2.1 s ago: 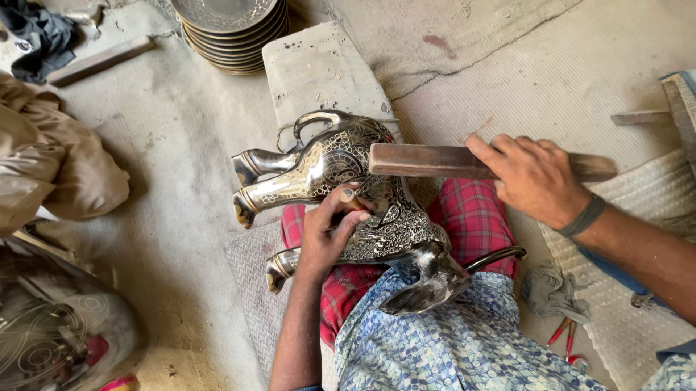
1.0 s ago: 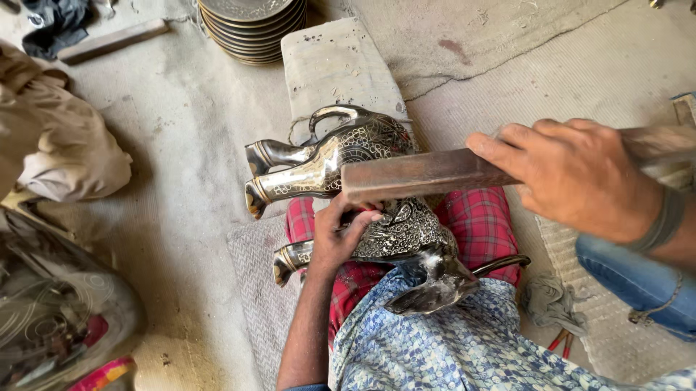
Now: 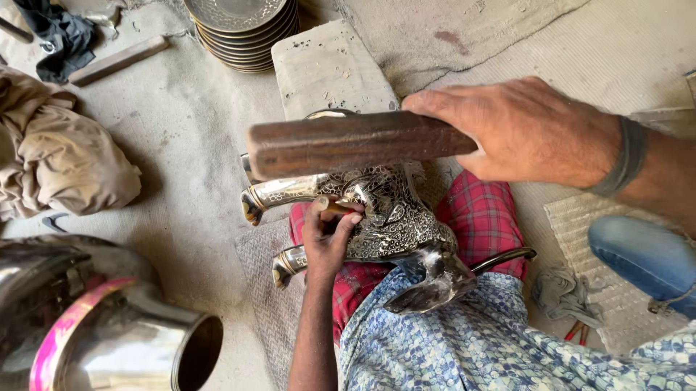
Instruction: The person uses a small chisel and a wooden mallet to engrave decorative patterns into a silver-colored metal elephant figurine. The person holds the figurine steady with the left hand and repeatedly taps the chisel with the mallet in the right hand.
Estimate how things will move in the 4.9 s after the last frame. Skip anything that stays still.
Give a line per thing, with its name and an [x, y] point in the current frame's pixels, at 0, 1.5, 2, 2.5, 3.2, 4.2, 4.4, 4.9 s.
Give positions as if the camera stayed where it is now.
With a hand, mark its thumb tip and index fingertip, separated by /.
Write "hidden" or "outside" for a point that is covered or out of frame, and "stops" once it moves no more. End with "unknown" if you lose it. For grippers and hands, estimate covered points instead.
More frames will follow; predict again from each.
wooden mallet stick: [397, 139] [473, 222] [542, 219] [543, 228] [447, 208] [430, 169] [435, 161] [442, 168]
small orange-handled chisel: [336, 207] [413, 223] [417, 221] [416, 224] [323, 279] hidden hidden hidden
left hand: [354, 217]/[335, 198] [402, 229]/[425, 215] [400, 228]/[425, 212] [399, 236]/[423, 220] [341, 295]/[317, 268] [375, 208]/[364, 191] stops
right hand: [455, 159]/[409, 102] [483, 244]/[496, 217] [488, 247]/[505, 237] [491, 243]/[501, 236] [459, 252]/[464, 211] [492, 177]/[471, 150] [500, 173]/[479, 139] [494, 160]/[470, 148]

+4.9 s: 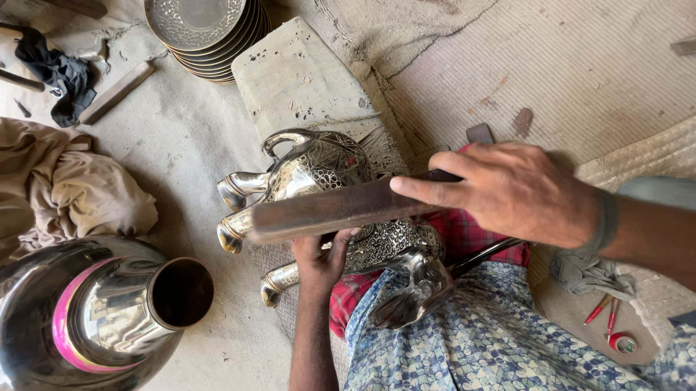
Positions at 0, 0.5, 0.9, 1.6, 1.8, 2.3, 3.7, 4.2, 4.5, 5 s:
wooden mallet stick: [386, 202] [417, 186] [432, 199] [457, 171] [448, 168] [427, 194] [445, 210] [441, 210] [481, 193] [440, 212]
small orange-handled chisel: hidden [339, 221] [366, 218] [366, 221] [365, 221] [364, 221] [369, 226] [370, 228] [374, 227] [374, 233]
left hand: [350, 230]/[340, 219] [347, 229]/[334, 210] [369, 236]/[365, 206] [367, 238]/[367, 207] [367, 239]/[369, 207] [366, 239]/[372, 210] [366, 242]/[378, 210] [366, 244]/[381, 218] stops
right hand: [452, 174]/[403, 183] [456, 219]/[438, 162] [465, 230]/[461, 194] [467, 221]/[465, 190] [465, 225]/[461, 175] [471, 223]/[462, 182] [482, 244]/[478, 198] [480, 247]/[476, 200] [475, 240]/[480, 211] [476, 238]/[475, 210]

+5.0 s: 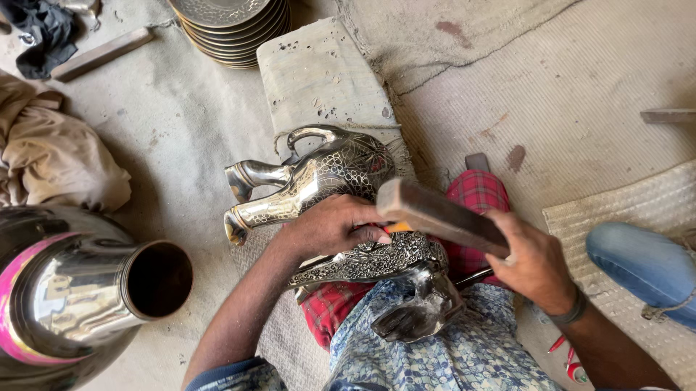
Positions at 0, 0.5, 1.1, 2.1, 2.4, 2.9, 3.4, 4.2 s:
wooden mallet stick: [451, 219] [483, 206] [440, 187] [408, 171] [415, 176] [445, 179] [426, 170] [424, 176]
small orange-handled chisel: [398, 227] [403, 223] [352, 204] [352, 208] [356, 208] [364, 211] stops
engraved silver elephant figurine: [356, 219] [357, 220] [362, 219] [370, 221] stops
left hand: [385, 241]/[412, 216] [387, 241]/[410, 219] [372, 220]/[350, 189] [368, 218]/[351, 195] [369, 219]/[357, 202] [373, 218]/[360, 198] [373, 222]/[362, 201] [375, 224]/[372, 204]
right hand: [480, 249]/[487, 222] [484, 252]/[496, 213] [489, 213]/[475, 175] [483, 178]/[454, 147] [489, 172]/[451, 143] [492, 178]/[447, 143] [493, 182]/[460, 141] [484, 201]/[464, 154]

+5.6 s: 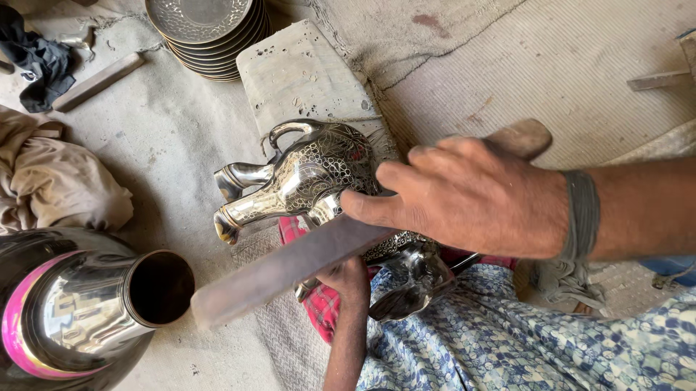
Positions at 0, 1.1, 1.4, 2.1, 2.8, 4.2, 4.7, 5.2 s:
wooden mallet stick: [370, 223] [354, 232] [420, 209] [420, 212] [416, 206] [414, 206] [429, 190] [468, 193]
small orange-handled chisel: hidden hidden hidden hidden hidden [373, 187] [391, 199] [394, 209]
left hand: [348, 236]/[334, 235] [344, 240]/[338, 232] [340, 241]/[337, 232] [347, 236]/[340, 229] [342, 244]/[334, 231] [373, 207]/[381, 176] [381, 212]/[397, 197] [379, 224]/[400, 204]
right hand: [396, 199]/[337, 197] [399, 208]/[335, 198] [407, 204]/[351, 189] [394, 218]/[359, 195] [390, 218]/[357, 196] [438, 247]/[442, 207] [439, 230]/[450, 202] [440, 231]/[450, 218]

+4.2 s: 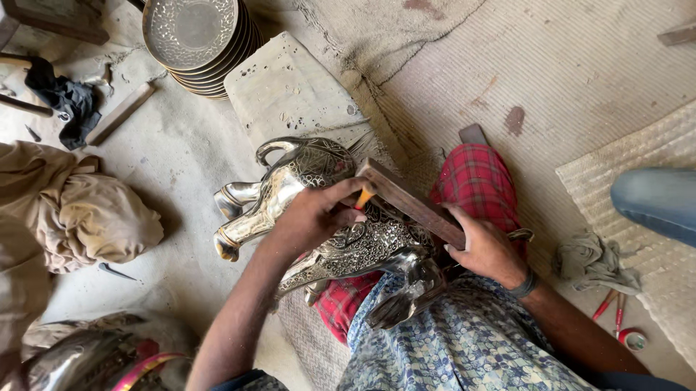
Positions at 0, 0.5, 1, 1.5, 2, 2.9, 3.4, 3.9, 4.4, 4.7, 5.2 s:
wooden mallet stick: [419, 206] [431, 189] [473, 188] [492, 218] [425, 189] [421, 195] [432, 199] [482, 165] [420, 200] [457, 179] [426, 194]
small orange-handled chisel: [363, 198] [386, 206] [391, 216] [393, 228] [368, 204] [365, 199] [367, 197] [383, 197] [381, 205] [384, 206] [378, 207]
left hand: [365, 219]/[370, 186] [376, 221]/[393, 203] [376, 233]/[397, 209] [378, 239]/[395, 224] [366, 221]/[374, 192] [365, 220]/[371, 185] [364, 219]/[373, 191] [373, 217]/[387, 191] [373, 223]/[386, 196] stops
right hand: [447, 247]/[448, 205] [446, 230]/[454, 200] [446, 232]/[456, 216] [444, 234]/[457, 220] [459, 221]/[462, 183] [462, 230]/[459, 192] [469, 237]/[471, 194] [451, 225]/[458, 214] [450, 238]/[453, 205] [449, 237]/[455, 214] [454, 229]/[456, 194]

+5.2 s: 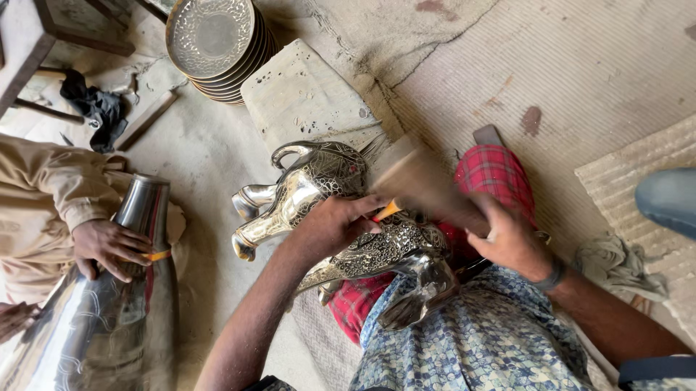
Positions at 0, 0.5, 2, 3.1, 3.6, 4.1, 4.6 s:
wooden mallet stick: [437, 195] [449, 177] [322, 169] [393, 162] [391, 164] [343, 165] [366, 170]
small orange-handled chisel: [387, 211] [362, 205] [329, 215] [341, 218] [337, 220] [336, 215] [341, 218]
left hand: [383, 227]/[394, 201] [369, 226]/[361, 195] [352, 221]/[316, 205] [355, 222]/[334, 206] [353, 223]/[330, 205] [356, 224]/[330, 203] [357, 227]/[338, 205]
right hand: [467, 231]/[468, 195] [482, 214]/[480, 170] [400, 157]/[323, 126] [462, 150]/[392, 128] [448, 154]/[373, 134] [417, 182]/[360, 137] [425, 170]/[367, 139]

